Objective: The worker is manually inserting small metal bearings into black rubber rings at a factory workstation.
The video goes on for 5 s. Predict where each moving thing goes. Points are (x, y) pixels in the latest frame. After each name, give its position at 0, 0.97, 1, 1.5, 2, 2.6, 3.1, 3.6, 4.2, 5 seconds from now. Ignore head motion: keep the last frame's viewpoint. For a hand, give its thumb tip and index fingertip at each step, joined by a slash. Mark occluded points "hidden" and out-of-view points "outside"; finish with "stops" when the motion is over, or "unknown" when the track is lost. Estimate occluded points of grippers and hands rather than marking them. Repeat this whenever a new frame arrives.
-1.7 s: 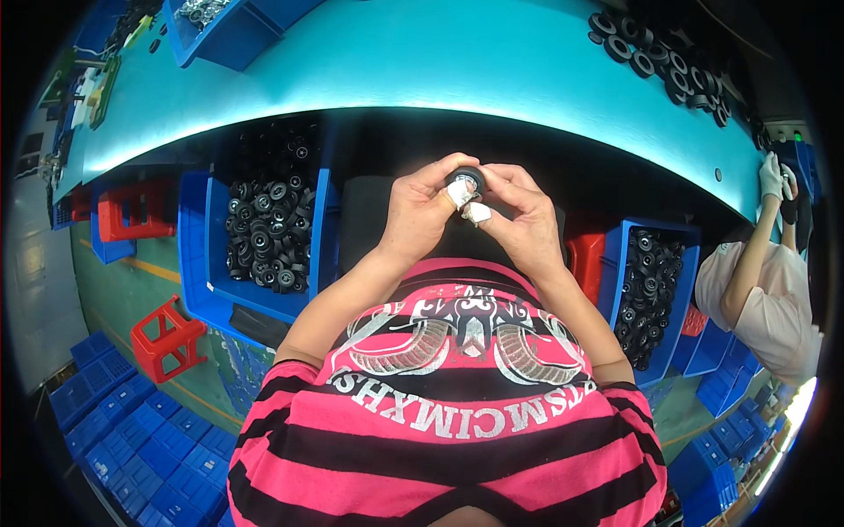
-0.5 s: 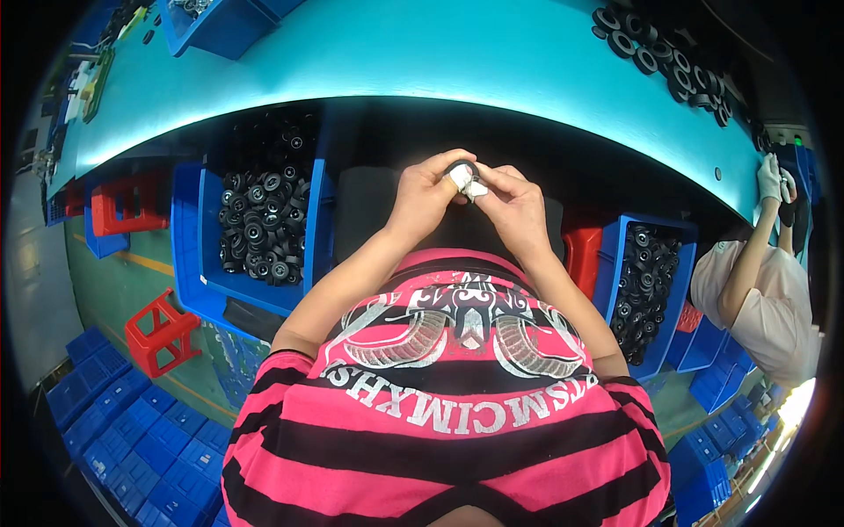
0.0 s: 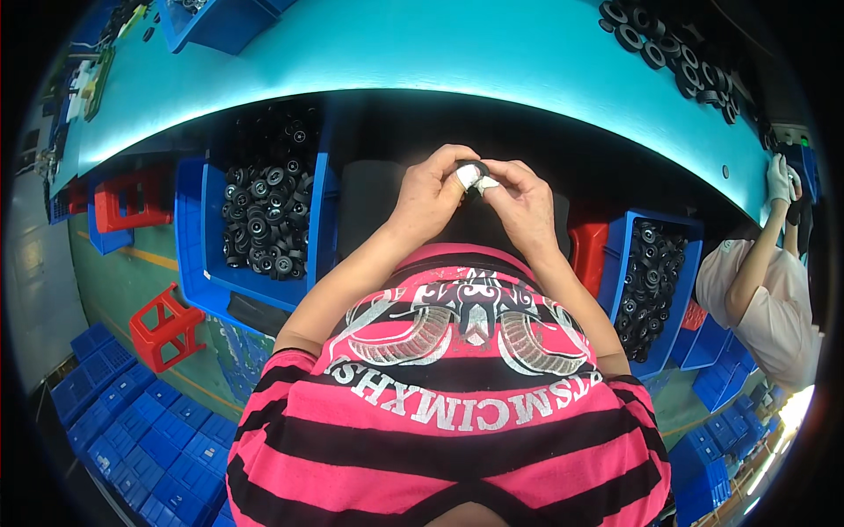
black rubber ring: (471, 170) (479, 176) (478, 176) (479, 172) (477, 167) (473, 168) (475, 173) (475, 174) (363, 164) hidden
left hand: (467, 172)/(475, 163) (473, 188)/(490, 156) (474, 190)/(490, 155) (476, 189)/(483, 151) (480, 186)/(480, 151) (449, 160)/(484, 175) (447, 151)/(490, 188) (447, 152)/(496, 193) (341, 165)/(364, 166) (423, 195)/(429, 171)
right hand: (485, 187)/(482, 167) (486, 176)/(478, 168) (487, 176)/(479, 167) (483, 174)/(476, 164) (498, 169)/(485, 153) (485, 182)/(479, 157) (486, 183)/(471, 181) (495, 172)/(476, 178) (545, 147)/(540, 120) (616, 6)/outside

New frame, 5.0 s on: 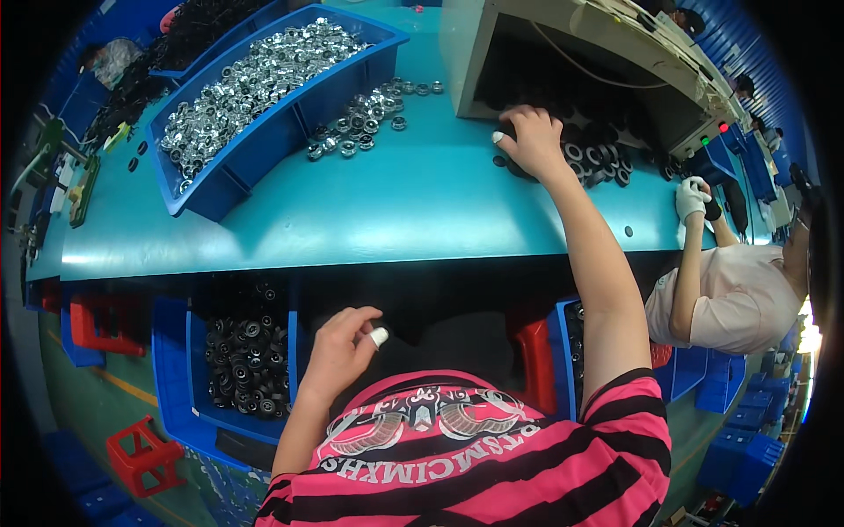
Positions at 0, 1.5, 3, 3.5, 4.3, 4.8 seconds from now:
black rubber ring: hidden (386, 287) (399, 313) stops
left hand: (374, 336)/(375, 318) (355, 273)/(395, 263) (413, 332)/(401, 292) (414, 331)/(404, 294) (410, 331)/(403, 290) (406, 331)/(401, 298)
right hand: (498, 137)/(507, 119) (384, 179)/(378, 152) unknown

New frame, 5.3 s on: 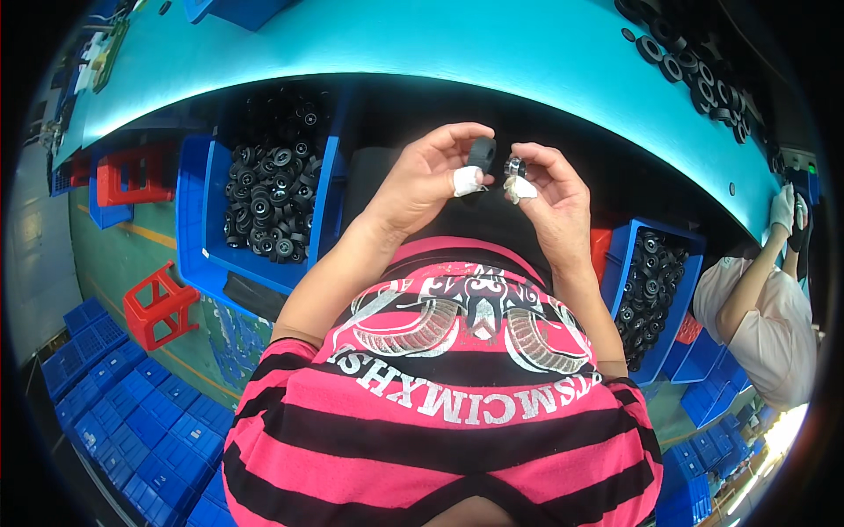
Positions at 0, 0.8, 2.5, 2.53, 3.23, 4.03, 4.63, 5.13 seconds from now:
black rubber ring: (481, 155) (483, 159) (483, 159) (482, 159) (482, 160) (479, 162) (480, 160) (499, 168)
small silver metal bearing: (514, 167) (533, 162) (525, 167) (525, 167) (524, 165) (523, 165) (512, 176) (512, 174)
left hand: (481, 176)/(490, 132) (461, 171)/(495, 137) (465, 183)/(488, 133) (465, 183)/(488, 133) (464, 184)/(486, 132) (487, 188)/(484, 145) (474, 186)/(482, 140) (497, 190)/(499, 153)
right hand: (509, 190)/(511, 150) (527, 184)/(534, 143) (525, 186)/(531, 153) (525, 186)/(531, 153) (528, 184)/(531, 150) (526, 180)/(526, 150) (516, 189)/(507, 158) (508, 175)/(505, 164)

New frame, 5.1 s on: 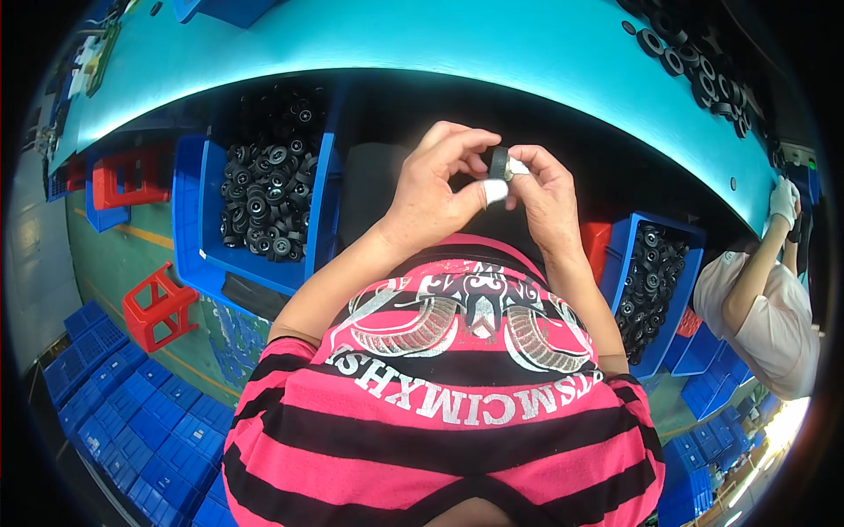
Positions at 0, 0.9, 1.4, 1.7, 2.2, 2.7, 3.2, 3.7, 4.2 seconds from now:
black rubber ring: (497, 163) (490, 150) (491, 158) (471, 143) (472, 143) (476, 145) (479, 147) stops
small silver metal bearing: (510, 169) (518, 173) (523, 178) (541, 160) (525, 162) (522, 166) (522, 160) stops
left hand: (495, 185)/(497, 148) (483, 167)/(483, 163) (479, 170)/(491, 166) (444, 149)/(468, 147) (443, 147)/(467, 144) (447, 152)/(468, 144) (451, 155)/(472, 145) stops
right hand: (506, 170)/(503, 159) (498, 178)/(494, 162) (495, 180)/(497, 172) (535, 161)/(525, 141) (533, 160)/(517, 131) (527, 173)/(512, 144) (520, 175)/(512, 139) stops

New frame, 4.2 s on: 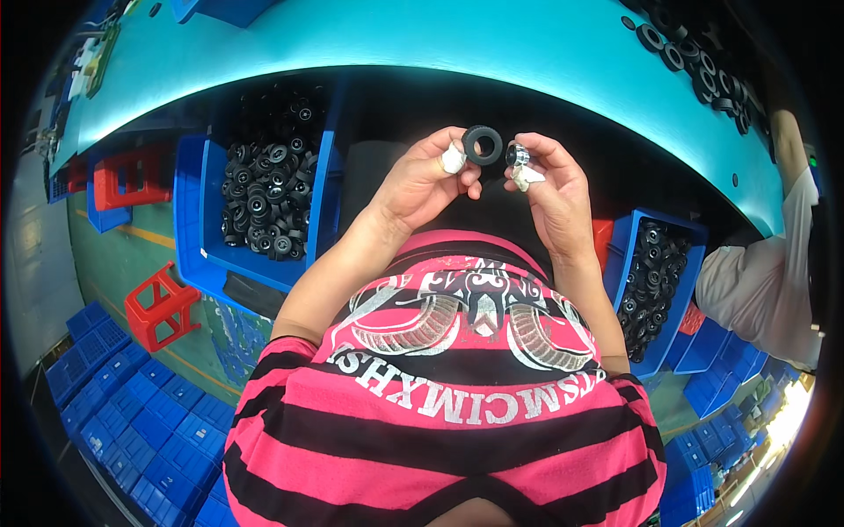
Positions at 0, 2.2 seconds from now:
small silver metal bearing: (517, 155) (483, 154)
left hand: (454, 152)/(474, 142) (485, 158)/(484, 135)
right hand: (518, 173)/(516, 138) (498, 173)/(499, 137)

